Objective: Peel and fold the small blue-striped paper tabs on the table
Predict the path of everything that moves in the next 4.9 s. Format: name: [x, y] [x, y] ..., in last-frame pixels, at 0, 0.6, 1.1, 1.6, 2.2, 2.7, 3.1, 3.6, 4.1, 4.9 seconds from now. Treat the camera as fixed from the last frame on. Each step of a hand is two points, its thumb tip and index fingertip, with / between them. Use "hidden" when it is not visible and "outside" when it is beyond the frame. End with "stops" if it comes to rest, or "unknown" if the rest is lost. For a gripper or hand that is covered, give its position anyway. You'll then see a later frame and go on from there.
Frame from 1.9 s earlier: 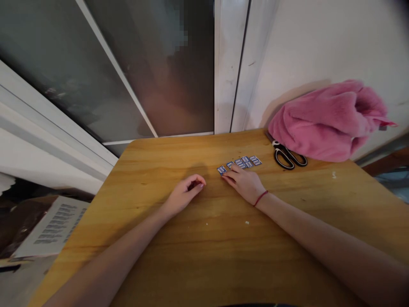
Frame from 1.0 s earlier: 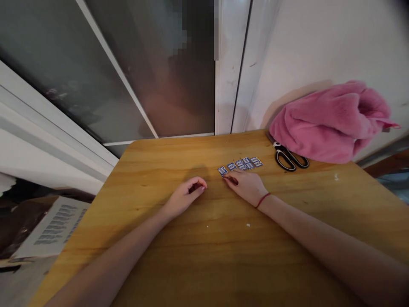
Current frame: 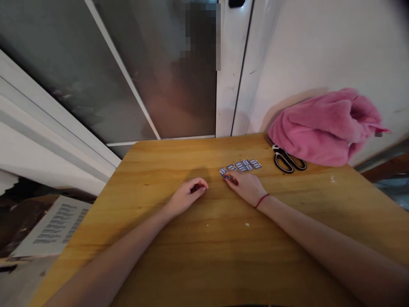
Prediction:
bunch of blue-striped paper tabs: [242, 166] [242, 166] [242, 166] [234, 169] [221, 173] [210, 180] [212, 180] [210, 191] [210, 194] [212, 194]
left hand: [206, 188]/[207, 190] [205, 189]/[207, 191] [205, 188]/[207, 191] [205, 189]/[209, 192] [205, 188]/[209, 188] [203, 187]/[203, 184] [212, 197]/[210, 175] [216, 206]/[212, 177] [220, 203]/[203, 171] [212, 208]/[205, 173]
right hand: [227, 179]/[225, 177] [238, 165]/[236, 162] [249, 157]/[255, 153] [233, 170]/[249, 153] [220, 179]/[223, 160] [214, 194]/[213, 171] [215, 199]/[212, 175] [210, 208]/[206, 178] [223, 184]/[211, 172] [223, 187]/[220, 171]

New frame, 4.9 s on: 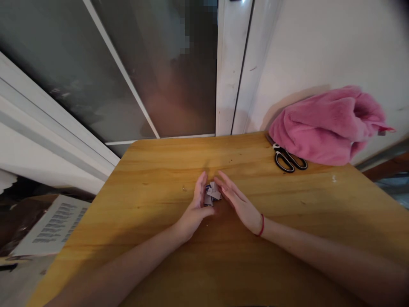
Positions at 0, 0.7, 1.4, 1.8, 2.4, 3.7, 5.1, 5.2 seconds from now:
bunch of blue-striped paper tabs: [212, 194] [215, 198] [213, 198] [214, 199] [214, 200] [226, 210] [222, 209] [221, 209]
left hand: [212, 208]/[205, 172] [215, 205]/[206, 170] [215, 199]/[205, 169] [204, 199]/[206, 175] [205, 199]/[200, 177] [220, 209]/[226, 191] [215, 199]/[213, 185] [219, 204]/[211, 187]
right hand: [223, 187]/[220, 171] [218, 200]/[215, 173] [220, 203]/[215, 177] [225, 191]/[226, 171] [224, 192]/[225, 172] [231, 185]/[232, 176] [237, 179]/[238, 170] [236, 179]/[237, 170]

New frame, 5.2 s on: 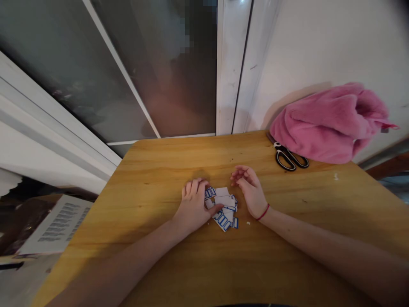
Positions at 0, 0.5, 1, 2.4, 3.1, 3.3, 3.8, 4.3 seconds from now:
bunch of blue-striped paper tabs: [222, 208] [222, 208] [223, 209] [227, 210] [225, 208] [220, 203] [216, 198] [222, 208]
left hand: [220, 203]/[212, 186] [216, 202]/[210, 197] [208, 200]/[212, 195] [229, 237]/[232, 198] [220, 207]/[228, 204] [210, 192]/[216, 182] [231, 225]/[240, 209] [213, 197]/[222, 194]

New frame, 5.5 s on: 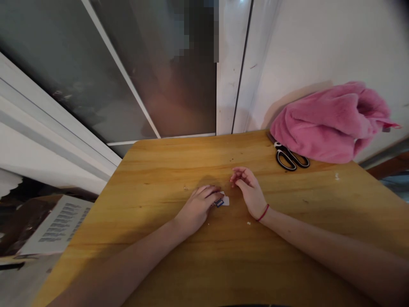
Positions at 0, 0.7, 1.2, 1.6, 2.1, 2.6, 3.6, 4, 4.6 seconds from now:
bunch of blue-striped paper tabs: [221, 201] [224, 206] [217, 209] [217, 205] [223, 212] [227, 213] [226, 215] [224, 212] [218, 211]
left hand: [212, 200]/[226, 196] [225, 212]/[229, 194] [208, 199]/[225, 202] [205, 196]/[223, 198] [226, 219]/[236, 200] [231, 229]/[233, 198] [218, 205]/[228, 208] [207, 200]/[220, 201] [198, 184]/[204, 181]
right hand: [236, 180]/[235, 172] [236, 180]/[234, 172] [236, 181]/[234, 173] [236, 181]/[234, 172] [236, 181]/[234, 173] [236, 181]/[234, 173] [234, 182]/[232, 174] [227, 185]/[223, 177] [219, 227]/[204, 207]

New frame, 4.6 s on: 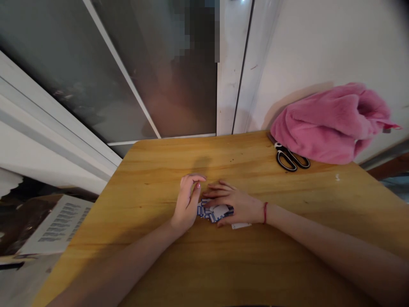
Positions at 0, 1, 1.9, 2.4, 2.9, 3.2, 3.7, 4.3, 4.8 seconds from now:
bunch of blue-striped paper tabs: [218, 211] [220, 203] [218, 204] [217, 192] [218, 194] [220, 191] [221, 193] stops
left hand: [198, 184]/[205, 181] [201, 191]/[211, 189] [213, 219]/[218, 180] [212, 194]/[216, 184] [211, 192]/[217, 187] [207, 190]/[215, 189] [214, 195]/[211, 180] [214, 196]/[212, 184] [212, 196]/[215, 186]
right hand: [219, 228]/[204, 208] [226, 190]/[219, 186] [233, 223]/[212, 189] [222, 193]/[212, 187] [226, 188]/[217, 187] [230, 181]/[224, 177] [225, 187]/[226, 173] [226, 204]/[224, 185] [219, 202]/[225, 189]

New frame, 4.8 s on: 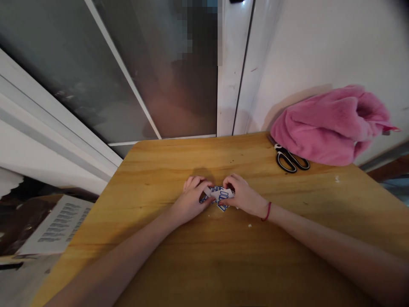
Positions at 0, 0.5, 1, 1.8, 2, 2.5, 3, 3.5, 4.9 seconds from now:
left hand: [212, 197]/[214, 187] [211, 194]/[214, 188] [202, 190]/[213, 190] [217, 202]/[217, 181] [218, 208]/[216, 184] [219, 207]/[209, 188] [215, 205]/[208, 194] [212, 202]/[210, 193] [211, 192]/[207, 178]
right hand: [219, 203]/[225, 190] [221, 191]/[222, 185] [231, 184]/[224, 182] [224, 187]/[223, 174] [216, 202]/[217, 179] [219, 194]/[218, 180] [221, 189]/[219, 180] stops

